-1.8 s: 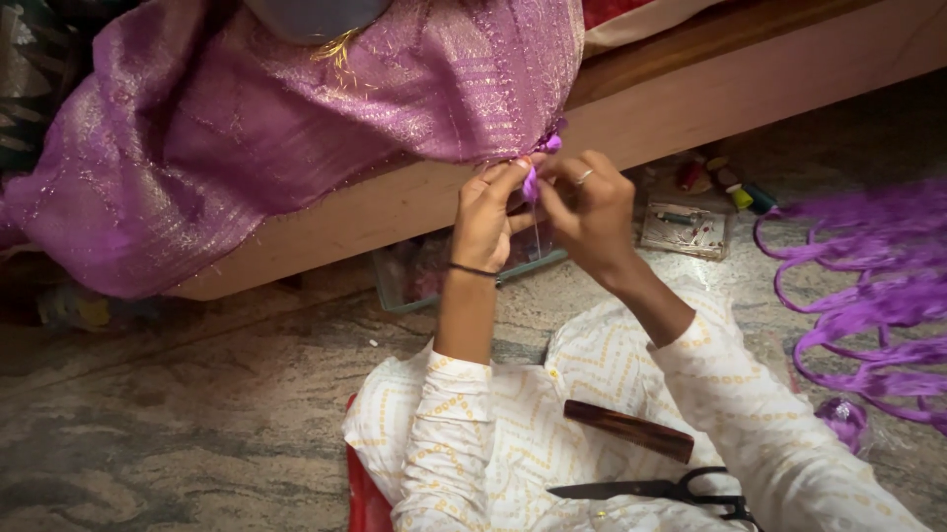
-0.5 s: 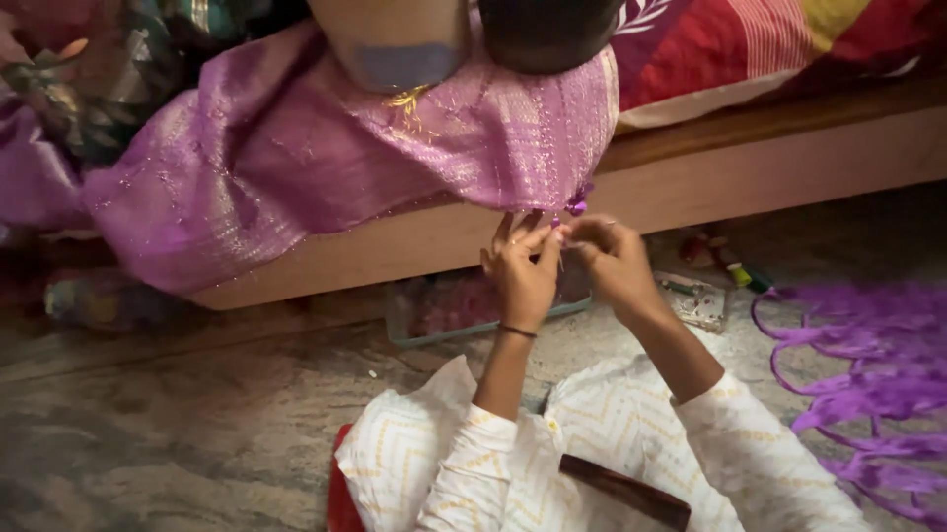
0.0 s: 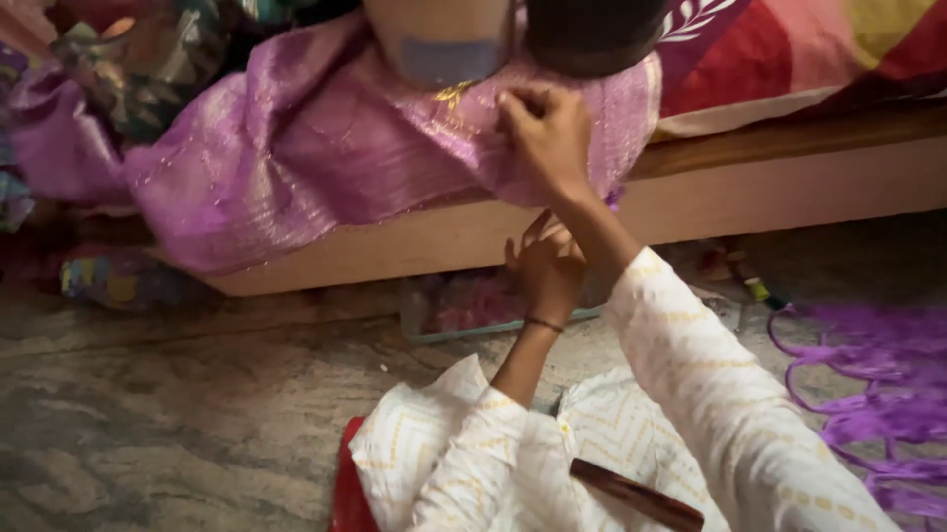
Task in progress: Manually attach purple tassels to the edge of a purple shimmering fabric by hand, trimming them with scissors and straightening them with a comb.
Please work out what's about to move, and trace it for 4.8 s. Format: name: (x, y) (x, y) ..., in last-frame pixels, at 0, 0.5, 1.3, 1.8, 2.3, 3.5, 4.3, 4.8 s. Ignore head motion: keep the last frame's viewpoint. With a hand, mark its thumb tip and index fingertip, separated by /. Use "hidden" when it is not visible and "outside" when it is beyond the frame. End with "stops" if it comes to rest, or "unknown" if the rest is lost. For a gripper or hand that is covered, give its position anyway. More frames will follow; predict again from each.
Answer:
gold thread strand: hidden hidden hidden hidden (743, 517) (857, 512) hidden hidden
left hand: (575, 239)/(576, 228) (568, 236)/(568, 227) (587, 225)/(591, 225) (584, 224)/(586, 223) (583, 221)/(585, 221) (577, 219)/(579, 220) stops
right hand: (502, 104)/(500, 99) (511, 129)/(517, 134) (830, 514)/(822, 485) unknown

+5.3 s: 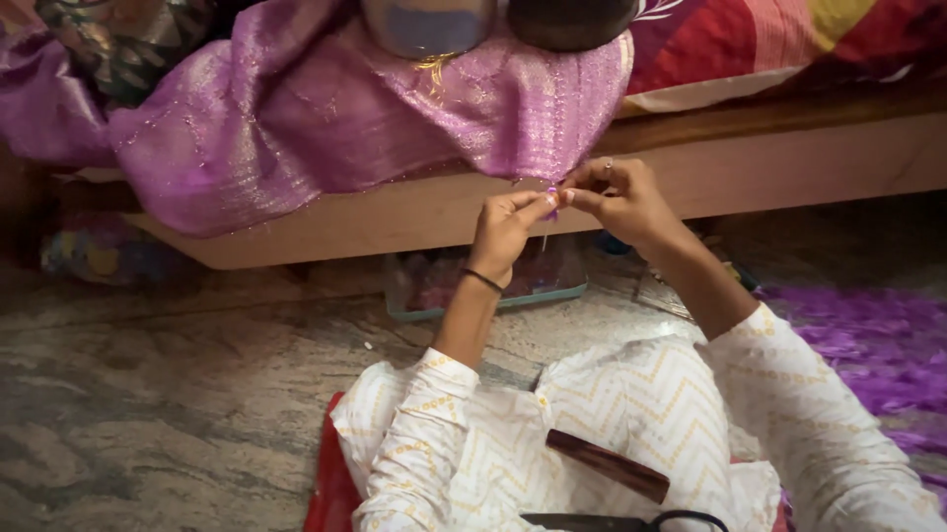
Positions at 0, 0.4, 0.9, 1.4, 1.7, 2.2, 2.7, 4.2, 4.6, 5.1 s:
gold thread strand: (550, 219) (560, 197) (553, 212) (547, 227) (554, 235) (551, 225) (563, 207) hidden (561, 199) (568, 211)
left hand: (551, 199)/(560, 204) (555, 197)/(554, 201) (553, 207)/(553, 205) (546, 213)/(555, 209) (553, 214)/(559, 208) (552, 209)/(560, 208) (551, 210)/(553, 207) (542, 213)/(541, 211) (552, 214)/(552, 213) (560, 216)/(557, 211)
right hand: (562, 196)/(562, 192) (573, 194)/(568, 189) (520, 184)/(528, 176) (561, 197)/(553, 189) (570, 214)/(568, 204) (574, 214)/(575, 207) (585, 212)/(573, 203) (521, 184)/(530, 184) (573, 207)/(563, 194) (580, 220)/(577, 207)

